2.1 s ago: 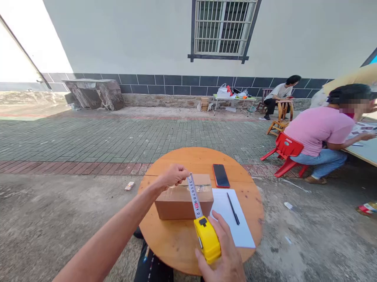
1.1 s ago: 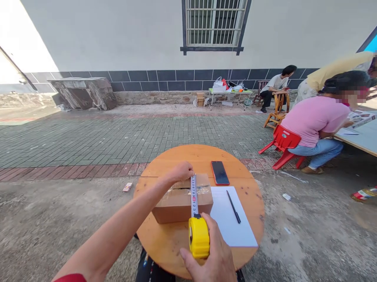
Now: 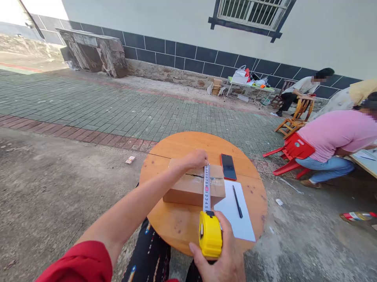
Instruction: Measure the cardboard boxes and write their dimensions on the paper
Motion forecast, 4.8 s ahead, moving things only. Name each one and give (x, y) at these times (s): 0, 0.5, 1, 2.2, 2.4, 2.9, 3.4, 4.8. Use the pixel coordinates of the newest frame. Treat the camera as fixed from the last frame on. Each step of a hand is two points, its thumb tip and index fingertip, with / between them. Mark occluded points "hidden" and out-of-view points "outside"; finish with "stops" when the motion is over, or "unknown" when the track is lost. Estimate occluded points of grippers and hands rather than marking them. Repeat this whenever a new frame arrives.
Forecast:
yellow tape measure: (210, 233) (231, 236) (225, 257) (231, 201) (220, 213) (219, 260) (198, 275) (182, 247)
left hand: (205, 165)/(205, 168) (204, 164)/(201, 168) (184, 232)/(181, 223) (174, 185)/(176, 183) (197, 208)/(199, 219) (189, 216)/(181, 221) (189, 176)/(180, 179) (193, 164)/(188, 166)
right hand: (200, 240)/(216, 213) (224, 238)/(232, 218) (226, 264)/(222, 237) (227, 210)/(227, 192) (217, 222)/(216, 201) (217, 259)/(216, 239) (190, 272)/(199, 241) (173, 257)/(187, 223)

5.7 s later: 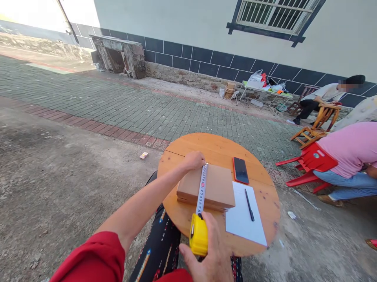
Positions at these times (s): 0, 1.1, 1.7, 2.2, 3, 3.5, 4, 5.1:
yellow tape measure: (199, 234) (205, 228) (212, 238) (201, 225) (203, 223) (203, 223) (198, 211) (197, 204)
brown cardboard box: (206, 186) (206, 186) (206, 186) (206, 186) (206, 186) (201, 175) (198, 172) (198, 172)
black pen: (249, 204) (249, 204) (249, 204) (249, 204) (249, 204) (249, 204) (249, 204) (251, 230)
left hand: (208, 164)/(205, 161) (210, 161)/(207, 159) (191, 240)/(197, 222) (195, 236)/(195, 221) (180, 217)/(175, 201) (185, 186)/(181, 174) (172, 205)/(165, 194) (247, 240)/(241, 242)
right hand: (189, 242)/(203, 214) (200, 232)/(211, 209) (216, 249)/(215, 229) (209, 236)/(197, 218) (231, 232)/(229, 219) (223, 208)/(226, 193) (197, 223)/(202, 205) (254, 244)/(249, 237)

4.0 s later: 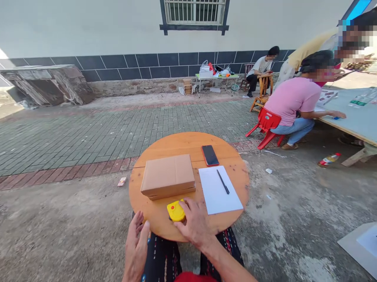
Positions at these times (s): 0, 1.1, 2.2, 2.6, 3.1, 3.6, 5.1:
black pen: (223, 182) (219, 204) (247, 183) (235, 176) (232, 175) stops
left hand: (146, 220)/(140, 211) (217, 214)/(218, 217) (227, 215)/(228, 201) (229, 215)/(227, 200) (229, 212)/(226, 200) (226, 210)/(225, 200) (226, 210)/(225, 199)
right hand: (179, 222)/(179, 203) (226, 214)/(222, 210) (239, 180)/(237, 179) (226, 172)/(225, 174) (223, 172)/(222, 175) stops

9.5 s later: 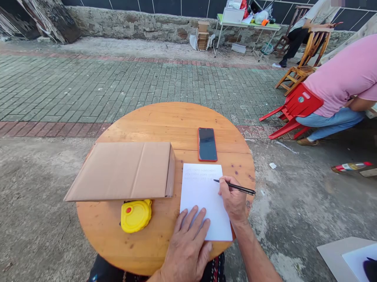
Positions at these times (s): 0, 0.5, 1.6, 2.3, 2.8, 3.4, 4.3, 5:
black pen: (234, 186) (235, 186) (241, 186) (237, 186) (237, 186) (243, 188) (211, 194) (211, 194)
right hand: (222, 179)/(219, 182) (223, 179)/(220, 181) (228, 179)/(225, 182) (225, 179)/(222, 181) (224, 179)/(221, 182) (229, 180)/(226, 181) (222, 198)/(212, 185) (222, 202)/(219, 187)

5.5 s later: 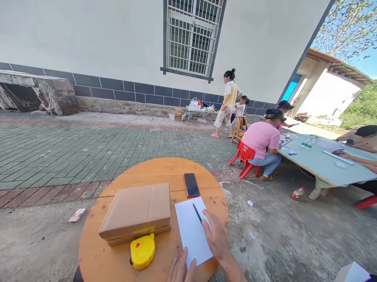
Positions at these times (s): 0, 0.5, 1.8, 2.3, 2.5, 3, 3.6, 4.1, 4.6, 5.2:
yellow tape measure: (143, 251) (143, 251) (167, 250) (165, 254) (165, 254) (165, 251) (154, 273) outside (177, 208) (180, 245)
brown cardboard box: (138, 212) (138, 212) (138, 212) (140, 212) (140, 213) (137, 214) (137, 214) (137, 214) (137, 212) (147, 221)
right hand: (205, 220)/(202, 211) (187, 231)/(185, 221) (170, 262)/(173, 237) (166, 226)/(172, 208) (166, 228)/(171, 209) (174, 261)/(177, 233) outside/(157, 255) outside (182, 203)/(177, 201) (188, 239)/(179, 220)

